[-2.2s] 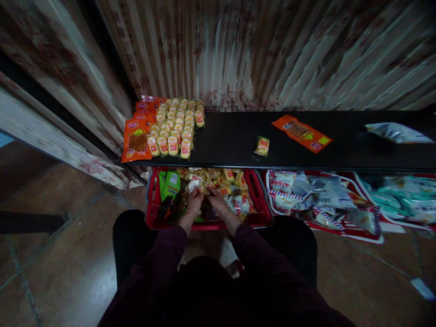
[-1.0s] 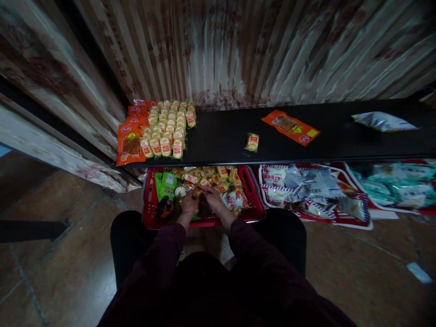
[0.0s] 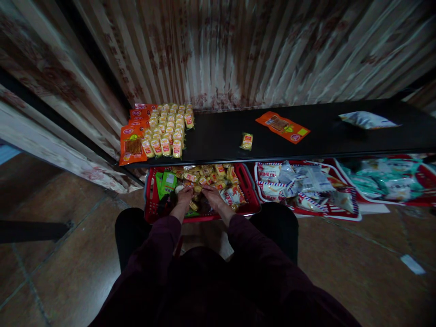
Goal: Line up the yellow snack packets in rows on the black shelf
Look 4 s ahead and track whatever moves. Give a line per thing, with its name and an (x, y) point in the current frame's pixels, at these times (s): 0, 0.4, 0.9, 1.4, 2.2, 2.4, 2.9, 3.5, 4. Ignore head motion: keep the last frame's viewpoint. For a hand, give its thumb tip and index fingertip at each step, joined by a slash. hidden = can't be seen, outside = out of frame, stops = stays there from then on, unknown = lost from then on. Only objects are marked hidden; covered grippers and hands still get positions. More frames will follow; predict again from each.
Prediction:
yellow snack packet with red label: hidden hidden hidden hidden hidden (195, 205) (190, 189) (196, 188) (199, 186)
left hand: (193, 189)/(194, 189) (189, 190)/(189, 190) (193, 196)/(191, 194) (195, 197)/(193, 197) (194, 196)/(194, 199) (191, 194)/(191, 197) (184, 191)/(188, 192) (192, 190)/(192, 191) (194, 187)/(194, 186)
right hand: (201, 190)/(201, 188) (198, 191)/(196, 191) (202, 193)/(203, 190) (200, 193)/(197, 190) (198, 197)/(194, 195) (198, 195)/(194, 194) (197, 189)/(194, 192) (200, 191)/(199, 185) (202, 189)/(201, 185)

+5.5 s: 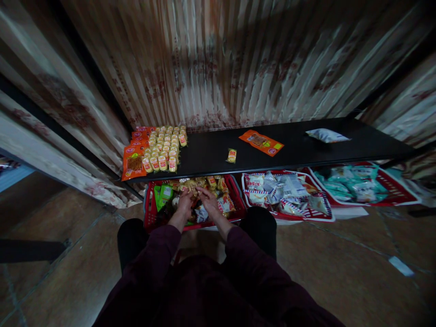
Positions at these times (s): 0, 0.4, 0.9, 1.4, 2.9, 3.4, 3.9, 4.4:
yellow snack packet with red label: (193, 192) (193, 188) (193, 187) (194, 178) (189, 164) (188, 160) (188, 153) (187, 150)
left hand: (195, 192)/(192, 187) (193, 191)/(191, 187) (192, 189)/(190, 185) (195, 183)/(195, 178) (187, 173)/(187, 166) (185, 168)/(187, 161) (186, 160)/(187, 155) (186, 156)/(187, 152)
right hand: (200, 193)/(196, 189) (201, 191)/(197, 187) (200, 187)/(195, 184) (199, 184)/(196, 180) (193, 168)/(192, 164) (192, 164)/(191, 161) (192, 158)/(190, 155) (190, 155)/(189, 151)

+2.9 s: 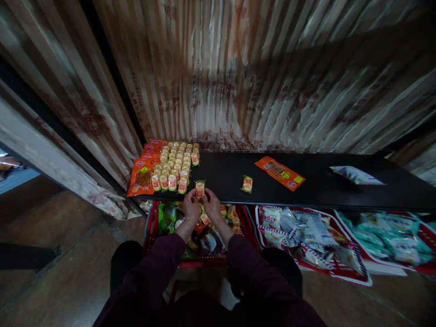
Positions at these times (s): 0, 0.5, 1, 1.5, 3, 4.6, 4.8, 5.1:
yellow snack packet with red label: (200, 189) (199, 183) (199, 175) (199, 171) (196, 161) stops
left hand: (197, 199)/(198, 191) (195, 192)/(198, 184) (197, 184)/(198, 178) (197, 178)/(198, 173) (198, 167)/(199, 163) unknown
right hand: (204, 194)/(203, 189) (203, 189)/(202, 184) (203, 181)/(201, 177) (201, 177)/(200, 173) (199, 168)/(198, 161) stops

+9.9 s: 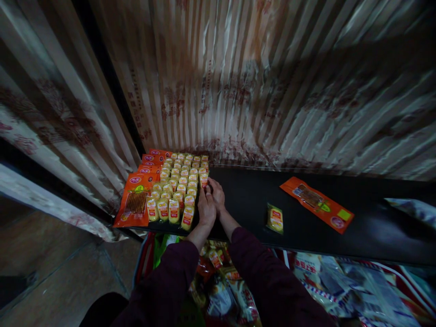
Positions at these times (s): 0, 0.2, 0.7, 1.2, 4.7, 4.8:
left hand: (207, 191)/(204, 186) (206, 190)/(205, 185) (206, 189)/(204, 182) (207, 191)/(204, 186) (187, 285)/(188, 271) (188, 286)/(188, 269)
right hand: (208, 187)/(206, 179) (207, 187)/(206, 178) (206, 189)/(205, 178) (208, 190)/(207, 179) (195, 297)/(191, 277) (195, 296)/(193, 274)

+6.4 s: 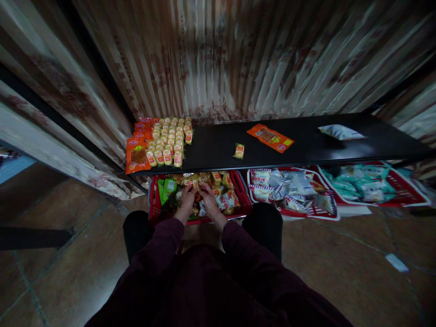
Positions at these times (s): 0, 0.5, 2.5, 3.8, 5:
yellow snack packet with red label: (196, 185) (196, 185) (198, 176) (200, 171) (197, 166)
left hand: (196, 189)/(194, 185) (194, 187)/(192, 185) (196, 176)/(199, 177) (195, 173)/(197, 172) (193, 172)/(195, 169)
right hand: (200, 192)/(200, 184) (202, 187)/(201, 184) (207, 182)/(202, 175) (199, 179)/(198, 172) (200, 172)/(199, 167)

